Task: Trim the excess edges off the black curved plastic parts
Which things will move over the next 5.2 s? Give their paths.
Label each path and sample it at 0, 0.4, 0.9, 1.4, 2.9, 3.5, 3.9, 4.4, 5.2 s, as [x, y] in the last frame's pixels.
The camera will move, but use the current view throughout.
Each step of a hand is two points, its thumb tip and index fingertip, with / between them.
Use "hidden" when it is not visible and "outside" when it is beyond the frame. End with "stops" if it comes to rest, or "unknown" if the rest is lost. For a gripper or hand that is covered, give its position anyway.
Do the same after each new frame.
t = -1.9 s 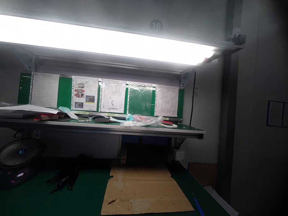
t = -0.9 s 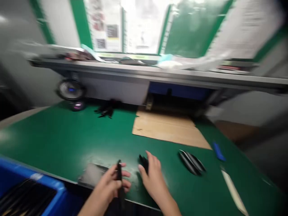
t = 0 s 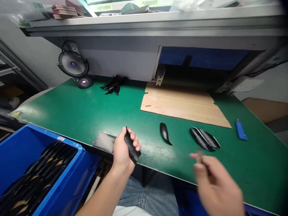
black curved plastic part: [131, 146] [126, 147] [127, 148] [127, 147] [138, 132] stops
black curved plastic part: [165, 133] [165, 133] [165, 133] [165, 133] [130, 139] [128, 142] [129, 141] [137, 140] [131, 131]
black curved plastic part: [200, 140] [200, 140] [200, 140] [200, 140] [200, 140] [200, 140] [200, 140] [200, 140] [150, 140]
white-handled trimming knife: [204, 163] [142, 166] [142, 167] [152, 170] [144, 160] [143, 160] [146, 157] [158, 157] [173, 158]
left hand: [126, 128]/[129, 132] [119, 128]/[123, 134] [120, 129]/[127, 139] [121, 131]/[124, 133] [121, 121]/[129, 125] [119, 124]/[126, 130] [118, 127]/[125, 131] [131, 124]/[134, 129] [151, 123]/[152, 127]

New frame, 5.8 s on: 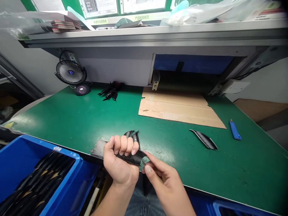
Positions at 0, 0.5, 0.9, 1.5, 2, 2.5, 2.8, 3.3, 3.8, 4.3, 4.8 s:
black curved plastic part: [131, 158] [133, 163] [133, 164] [136, 159] [163, 145] [184, 146] stops
black curved plastic part: [205, 140] [205, 140] [205, 140] [205, 140] [205, 140] [204, 139] [153, 162] [137, 163] [137, 163] [137, 164] [137, 167]
white-handled trimming knife: [150, 166] [149, 171] [150, 167] [160, 173] [182, 157] [219, 147] [173, 175] [153, 175] [151, 176] [152, 175] [150, 172]
left hand: [113, 136]/[116, 154] [115, 141]/[117, 160] [114, 145]/[117, 164] [120, 139]/[121, 156] unknown
right hand: [146, 165]/[142, 152] [145, 167]/[138, 159] [148, 169]/[139, 162] [154, 172]/[154, 161] [175, 153]/[172, 151] [219, 146]/[217, 146] [164, 169]/[159, 156] [149, 172]/[144, 154] [147, 174]/[140, 162] [148, 172]/[140, 171] [149, 172]/[140, 170]

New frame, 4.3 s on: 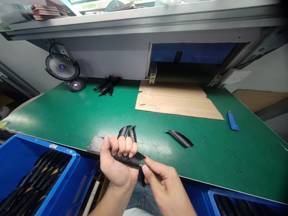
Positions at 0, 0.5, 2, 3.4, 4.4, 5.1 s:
black curved plastic part: [132, 134] [132, 134] [132, 134] [115, 156] [97, 141] [109, 151]
black curved plastic part: [130, 159] [129, 162] [122, 146] [168, 143] stops
white-handled trimming knife: [146, 169] [144, 165] [169, 180] hidden hidden hidden
left hand: [107, 136]/[114, 157] [106, 139]/[115, 159] [108, 129]/[109, 142] [103, 157]/[106, 155] [67, 132]/[72, 131] [70, 132]/[75, 131]
right hand: [142, 166]/[135, 165] [143, 166]/[135, 164] [147, 167]/[152, 178] unknown

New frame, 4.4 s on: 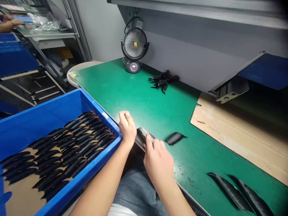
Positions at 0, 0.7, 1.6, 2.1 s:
black curved plastic part: [144, 137] [156, 157] [158, 165] [156, 166]
right hand: [157, 157]/[154, 144] [157, 158]/[160, 148] [157, 156]/[160, 148] [161, 174]/[165, 159]

